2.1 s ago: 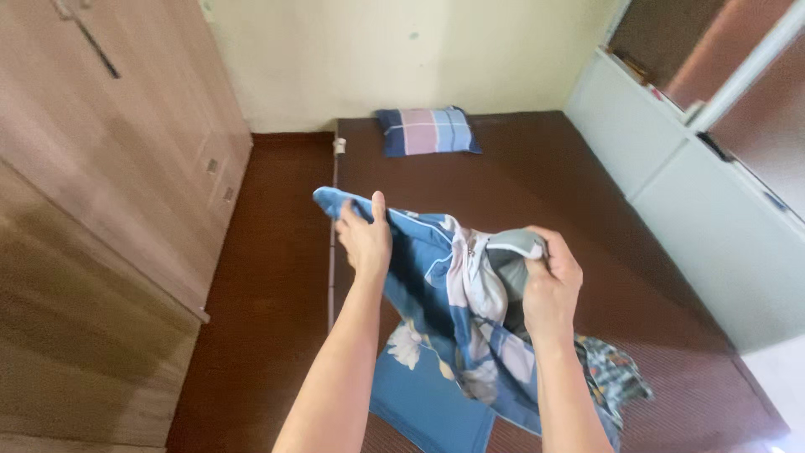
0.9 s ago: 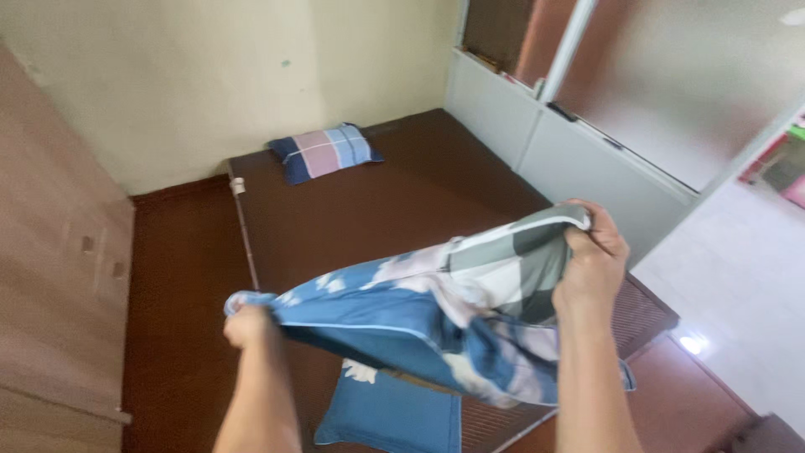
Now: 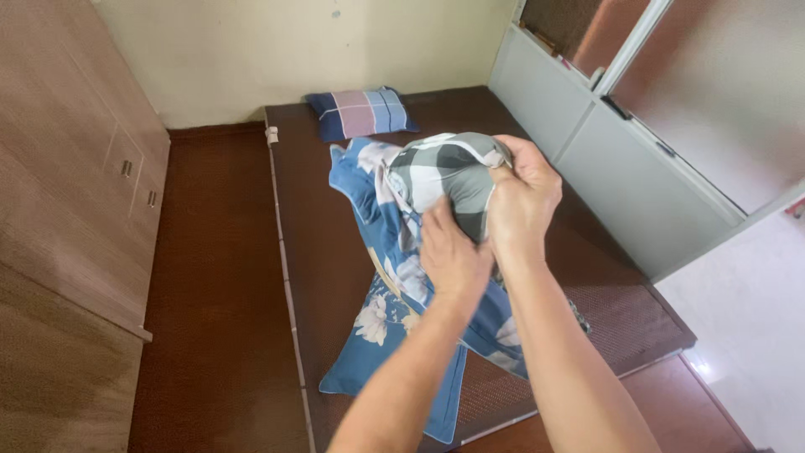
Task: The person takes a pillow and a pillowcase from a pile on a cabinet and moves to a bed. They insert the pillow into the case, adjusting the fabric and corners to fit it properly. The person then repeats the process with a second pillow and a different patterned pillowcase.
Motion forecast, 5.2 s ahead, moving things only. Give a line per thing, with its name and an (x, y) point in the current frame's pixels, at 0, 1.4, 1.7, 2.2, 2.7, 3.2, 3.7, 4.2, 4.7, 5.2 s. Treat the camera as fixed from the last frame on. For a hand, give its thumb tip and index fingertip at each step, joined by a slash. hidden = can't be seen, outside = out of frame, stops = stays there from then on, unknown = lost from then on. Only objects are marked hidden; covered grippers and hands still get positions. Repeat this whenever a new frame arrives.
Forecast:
blue floral pillowcase: (396, 239) (484, 376) (408, 315) (555, 291) (527, 306) (433, 286) (445, 295) (450, 309) (443, 261) (446, 257)
grey checkered pillow: (450, 182) (581, 266) (551, 279) (468, 293) (390, 314) (360, 320) (367, 331) (365, 308) (396, 246) (408, 143)
left hand: (490, 235)/(444, 198) (501, 210)/(472, 190) (598, 230)/(573, 200) (438, 236)/(440, 222) (422, 317)/(418, 284) (395, 311)/(396, 309) (397, 334)/(401, 313) (347, 312)/(361, 300) (391, 239)/(405, 235) (381, 94)/(384, 77)
right hand: (493, 159)/(492, 145) (509, 278)/(500, 266) (474, 308)/(469, 285) (514, 261)/(508, 255) (445, 281)/(449, 279) (461, 294)/(470, 280) (477, 296)/(472, 286) (507, 315)/(509, 307) (473, 290)/(476, 277) (448, 263)/(463, 268)

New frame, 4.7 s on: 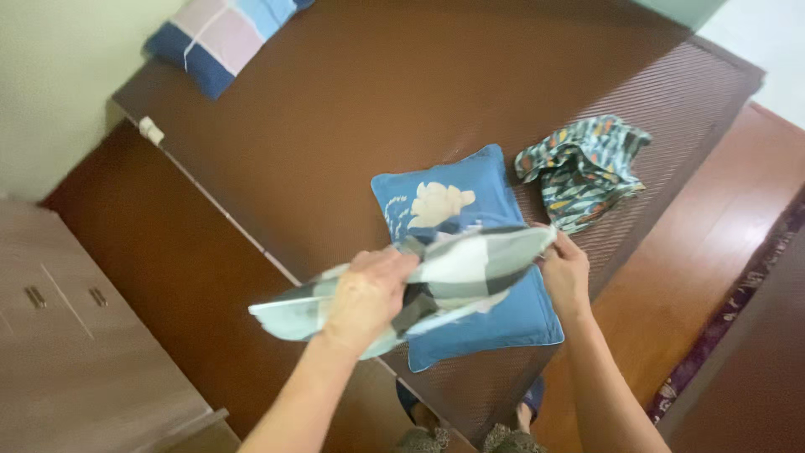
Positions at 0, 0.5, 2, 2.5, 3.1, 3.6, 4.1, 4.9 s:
blue floral pillowcase: (472, 226) (491, 257) (529, 239) (521, 219) (470, 215) (421, 244) (527, 195) (418, 203)
grey checkered pillow: (409, 287) outside (399, 257) (483, 399) (369, 374) (422, 329) outside outside
right hand: (533, 247)/(529, 225) (501, 273)/(520, 250) outside (516, 0)/outside (576, 134)/(580, 132) (423, 130)/(418, 116) outside outside

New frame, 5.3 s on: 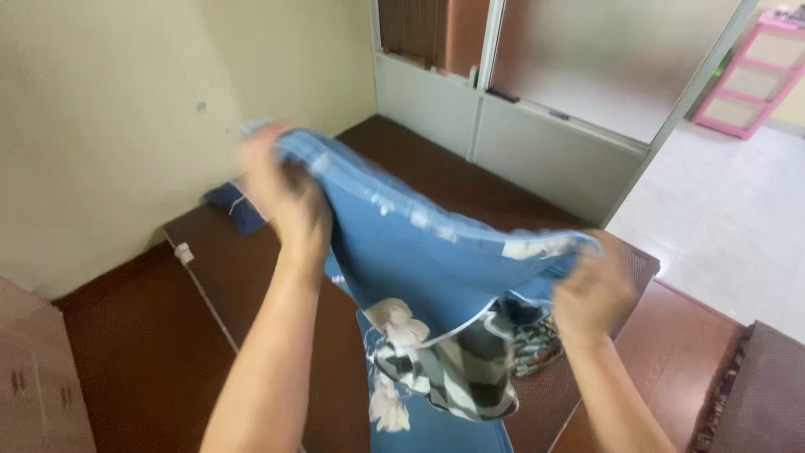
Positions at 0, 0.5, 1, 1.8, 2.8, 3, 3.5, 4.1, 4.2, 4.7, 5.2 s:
blue floral pillowcase: (415, 258) (401, 283) (462, 274) (503, 250) (490, 295) (489, 277) (485, 283) (456, 360) (457, 364) (463, 332) (441, 278)
grey checkered pillow: (459, 371) (467, 392) outside stops
left hand: (289, 170)/(294, 143) (286, 201)/(300, 169) (446, 284)/(418, 208) (278, 216)/(279, 204) (468, 391)/(443, 365) (453, 353)/(425, 340) (437, 315)/(423, 298) (417, 317)/(423, 317) (421, 333)/(425, 333) (438, 318)/(437, 319) (416, 214)/(413, 230)
right hand: (590, 252)/(583, 232) (524, 289)/(515, 261) (491, 200)/(495, 185) (649, 90)/(654, 83) (493, 155)/(501, 136) (516, 149)/(526, 127) (548, 147)/(540, 141) (466, 299)/(463, 270) (464, 298)/(461, 271) (463, 256)/(458, 217) (445, 349)/(486, 323)

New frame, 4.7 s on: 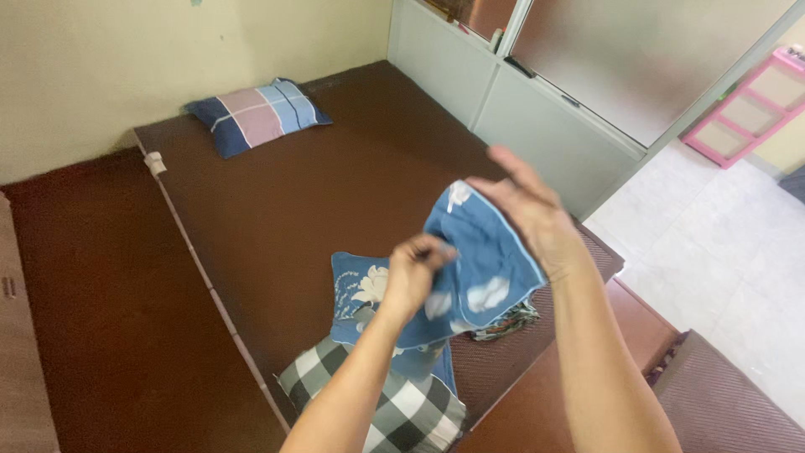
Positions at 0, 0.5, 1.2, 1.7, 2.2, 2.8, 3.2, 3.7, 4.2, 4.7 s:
blue floral pillowcase: (475, 271) (448, 215) (446, 353) (425, 326) (443, 332) (461, 305) (406, 299) (380, 322) (464, 334) (595, 211)
left hand: (454, 253)/(452, 254) (454, 144)/(447, 160) (443, 297)/(455, 288) (436, 275)/(440, 272) (465, 287)/(463, 285) (388, 336)/(389, 335) (355, 306)/(349, 309) (310, 303)/(289, 304) (467, 323)/(465, 321) (530, 284)/(525, 287)
right hand: (503, 192)/(500, 154) (449, 285)/(492, 270) (475, 249)/(467, 255) (436, 292)/(477, 265) (507, 283)/(538, 262) (579, 237)/(599, 223) (481, 249)/(493, 230) (426, 235)/(435, 209) (531, 261)/(533, 247) (652, 182)/(654, 170)

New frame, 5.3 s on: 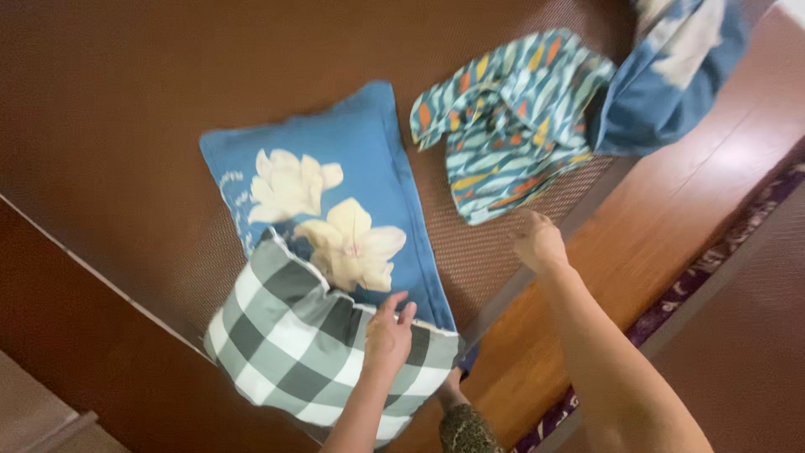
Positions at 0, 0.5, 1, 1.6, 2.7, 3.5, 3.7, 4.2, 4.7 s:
fish-patterned pillowcase: (516, 164) (516, 164) (530, 237) outside hidden hidden hidden hidden hidden
left hand: (412, 305)/(403, 294) (385, 306)/(378, 295) (389, 343)/(382, 319) unknown
right hand: (514, 234)/(524, 208) (442, 226)/(448, 207) (590, 215)/(585, 217) unknown

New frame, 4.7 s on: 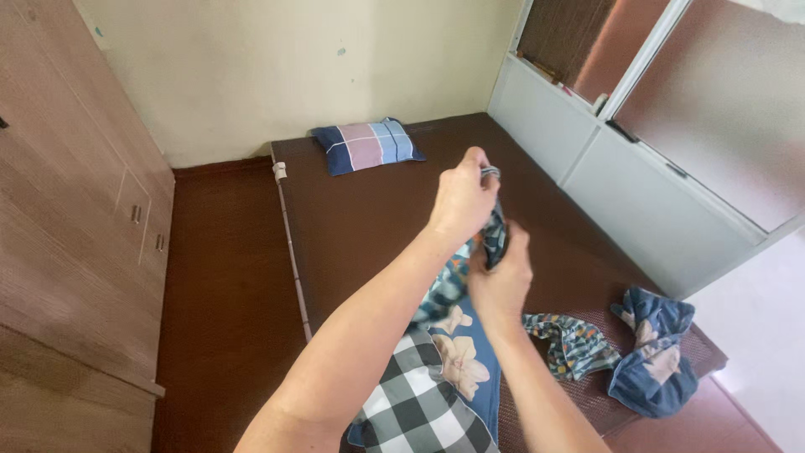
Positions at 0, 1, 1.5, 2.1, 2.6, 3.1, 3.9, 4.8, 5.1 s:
grey checkered pillow: (415, 403) (415, 403) (415, 403) (415, 403) (437, 385) (469, 390) (466, 390) (430, 447) (428, 410)
fish-patterned pillowcase: (463, 264) (356, 209) (364, 189) (367, 281) (368, 306) (368, 306) (368, 306) (368, 315) (368, 315)
left hand: (492, 178)/(486, 170) (339, 210)/(340, 203) (314, 224)/(313, 225) (326, 345)/(322, 347) (360, 366)/(341, 373) (403, 366)/(393, 359) (367, 362)/(362, 351) (352, 358)/(356, 352) (351, 350)/(355, 340)
right hand: (481, 244)/(506, 224) (410, 190)/(408, 183) (429, 238)/(424, 223) (418, 324)/(437, 300) (447, 353)/(457, 342) (496, 372)/(506, 361) (435, 350)/(474, 344) (374, 402)/(380, 375) (396, 377)/(417, 354)

